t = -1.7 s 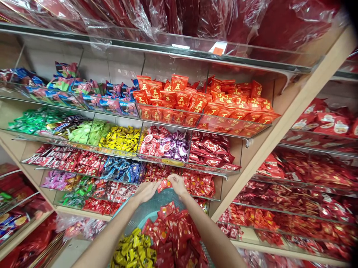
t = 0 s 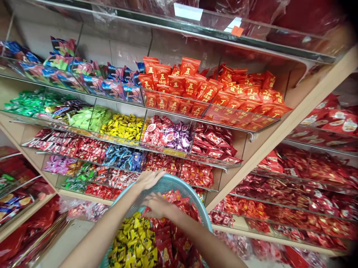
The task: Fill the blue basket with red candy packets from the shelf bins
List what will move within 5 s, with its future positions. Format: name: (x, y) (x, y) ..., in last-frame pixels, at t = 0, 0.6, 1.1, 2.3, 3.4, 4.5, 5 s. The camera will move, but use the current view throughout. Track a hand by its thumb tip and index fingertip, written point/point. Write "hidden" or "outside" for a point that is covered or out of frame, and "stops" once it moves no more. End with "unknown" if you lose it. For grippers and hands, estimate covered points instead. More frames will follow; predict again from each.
blue plastic basket: (157, 229) (157, 231) (157, 232) (156, 228) (156, 230) (161, 220) (160, 221)
right hand: (143, 217)/(143, 209) (152, 221)/(154, 213) (138, 227)/(142, 219) (190, 171)/(190, 175) (180, 190)/(178, 193) (189, 181)/(187, 178) (187, 174)/(186, 176)

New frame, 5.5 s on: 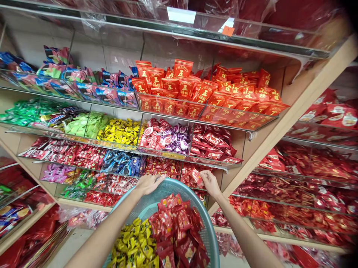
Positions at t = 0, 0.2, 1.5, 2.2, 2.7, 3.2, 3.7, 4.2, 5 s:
red candy packet: (197, 176) (186, 186) hidden hidden hidden hidden hidden hidden hidden
red candy packet: hidden hidden hidden hidden (192, 187) (170, 206) hidden hidden hidden
right hand: (201, 173)/(200, 175) (191, 184)/(190, 181) (199, 179)/(195, 175) (200, 179)/(198, 177) (190, 181)/(190, 183) (170, 212)/(170, 215) (189, 187)/(186, 187) (207, 176)/(204, 176) (188, 190)/(187, 193)

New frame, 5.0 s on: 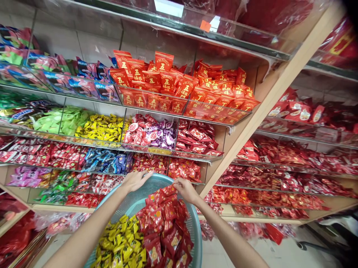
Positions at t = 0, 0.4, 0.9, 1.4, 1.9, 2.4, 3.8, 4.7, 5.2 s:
blue plastic basket: (145, 229) (144, 230) (145, 229) (145, 229) (144, 231) (144, 230) (142, 236) (142, 233) (144, 230)
right hand: (174, 185)/(173, 187) (178, 189)/(178, 192) (161, 197)/(159, 188) (163, 196)/(161, 184) (183, 188)/(181, 187) (186, 188)/(185, 186) (141, 209)/(136, 212) (140, 215)/(137, 213) (178, 172)/(177, 170)

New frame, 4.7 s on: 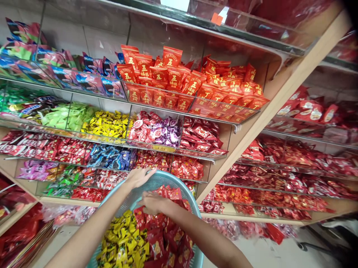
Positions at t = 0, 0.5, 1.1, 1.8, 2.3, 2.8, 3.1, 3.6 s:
right hand: (144, 210)/(140, 208) (181, 169)/(180, 167) (184, 169)/(184, 171) (146, 208)/(142, 213) (145, 209)/(137, 212) (183, 165)/(184, 166) (183, 168)/(184, 162) (185, 168)/(184, 170)

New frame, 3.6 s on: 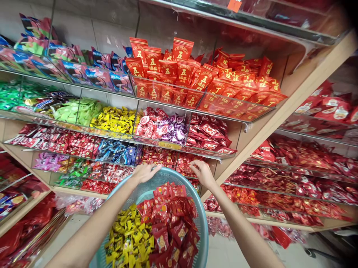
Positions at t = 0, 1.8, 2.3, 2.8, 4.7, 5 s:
blue plastic basket: (150, 224) (155, 214) (155, 213) (152, 211) (159, 214) (159, 214)

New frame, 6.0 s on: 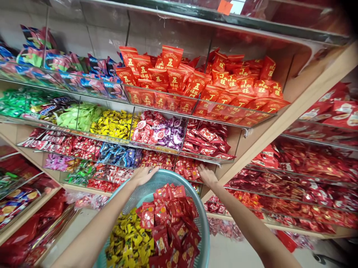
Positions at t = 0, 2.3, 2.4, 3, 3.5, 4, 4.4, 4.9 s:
blue plastic basket: (153, 226) (151, 222) (151, 221) (152, 218) (153, 218) (154, 219) (152, 223) (153, 222)
right hand: (203, 173)/(199, 169) (151, 186)/(150, 185) (161, 182)/(159, 183) (199, 169)/(194, 167) (194, 174)/(189, 165) (193, 175)/(188, 164) (192, 175)/(188, 165) (148, 197)/(140, 187)

